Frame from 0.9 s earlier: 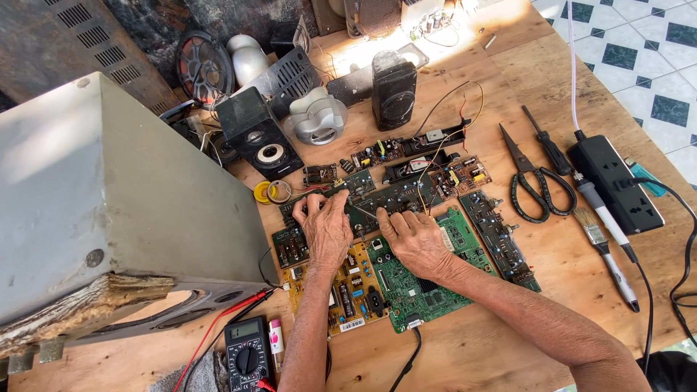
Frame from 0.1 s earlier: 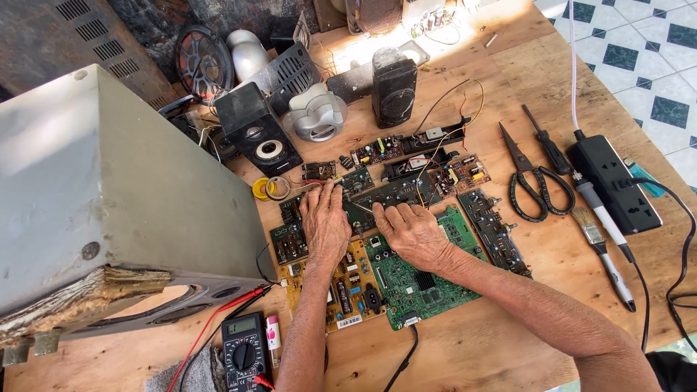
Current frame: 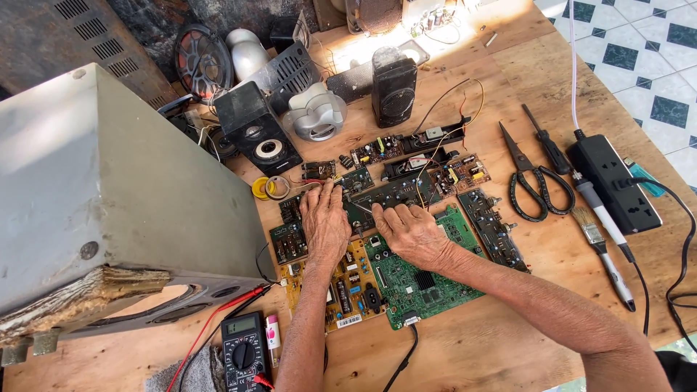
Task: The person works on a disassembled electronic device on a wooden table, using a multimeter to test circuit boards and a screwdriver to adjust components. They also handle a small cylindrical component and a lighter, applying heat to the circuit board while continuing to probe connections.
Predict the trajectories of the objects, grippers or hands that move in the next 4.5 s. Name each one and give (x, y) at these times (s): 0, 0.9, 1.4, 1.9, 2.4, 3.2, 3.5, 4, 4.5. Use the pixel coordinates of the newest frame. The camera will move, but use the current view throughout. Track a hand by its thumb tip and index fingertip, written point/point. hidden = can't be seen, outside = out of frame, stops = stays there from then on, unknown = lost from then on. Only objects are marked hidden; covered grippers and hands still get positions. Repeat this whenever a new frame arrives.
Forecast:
thin metal screwdriver: (364, 209) (383, 202) (381, 200) (379, 199) (378, 200) (378, 200) (377, 197) (385, 196) (366, 177)
left hand: (341, 207)/(339, 188) (345, 204)/(349, 186) (345, 206)/(354, 188) (347, 206)/(355, 188) (348, 206)/(355, 188) (349, 206)/(352, 188) stops
right hand: (383, 223)/(376, 209) (401, 215)/(400, 203) (396, 213)/(393, 201) (399, 215)/(393, 201) (398, 215)/(391, 201) (393, 216)/(396, 208) (393, 205)/(398, 217) (399, 203)/(400, 213) (376, 187)/(373, 185)

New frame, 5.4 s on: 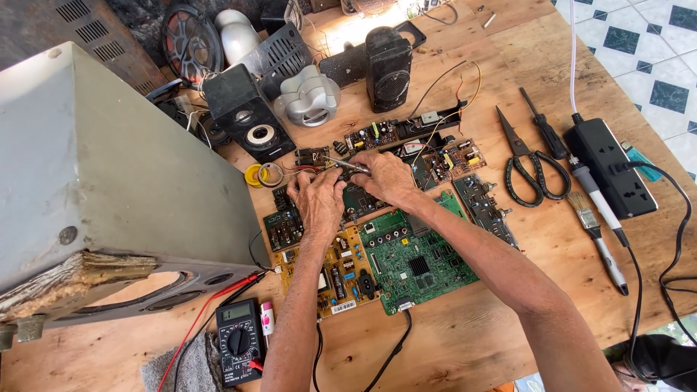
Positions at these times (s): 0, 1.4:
thin metal screwdriver: (351, 167) (501, 179)
left hand: (345, 184)/(341, 172) (289, 198)/(294, 185)
right hand: (355, 178)/(351, 165) (516, 197)/(518, 187)

